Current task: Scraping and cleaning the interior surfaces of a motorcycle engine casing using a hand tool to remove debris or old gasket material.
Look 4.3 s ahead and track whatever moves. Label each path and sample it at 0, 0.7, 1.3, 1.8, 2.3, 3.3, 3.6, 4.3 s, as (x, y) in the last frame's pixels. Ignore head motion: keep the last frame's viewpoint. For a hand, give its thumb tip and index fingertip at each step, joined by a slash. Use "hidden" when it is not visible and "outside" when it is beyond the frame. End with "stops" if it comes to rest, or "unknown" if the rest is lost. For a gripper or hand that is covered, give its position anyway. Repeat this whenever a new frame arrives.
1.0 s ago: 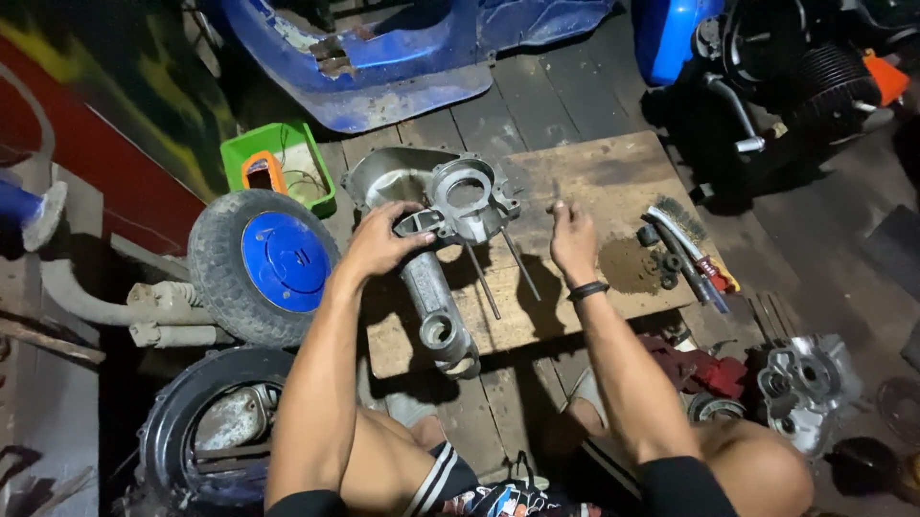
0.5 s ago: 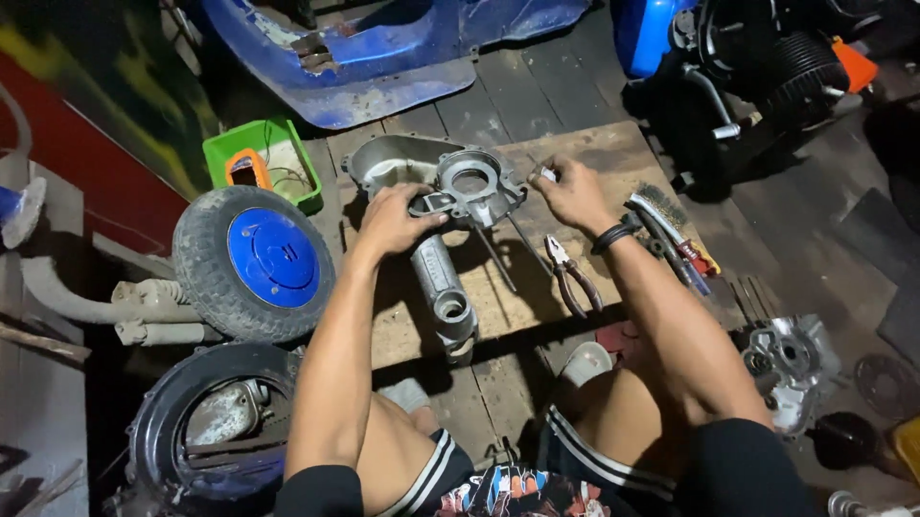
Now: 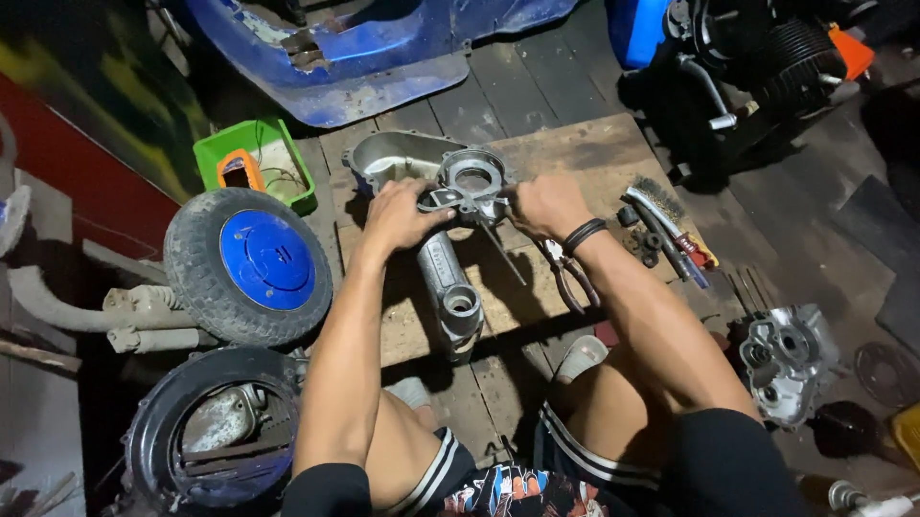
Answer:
small thin metal scraper: (552, 164) (568, 158) (543, 169) (518, 168) (511, 168) stops
left hand: (451, 215)/(435, 191) (454, 213)/(437, 190) (440, 193)/(432, 196) (434, 199)/(427, 196) (431, 230)/(420, 194) (423, 217)/(414, 196) (368, 189)/(371, 174) (290, 198)/(306, 211)
right hand: (515, 207)/(529, 206) (572, 172)/(572, 169) (540, 176)/(544, 196) (512, 178)/(528, 192) (503, 184)/(517, 196) stops

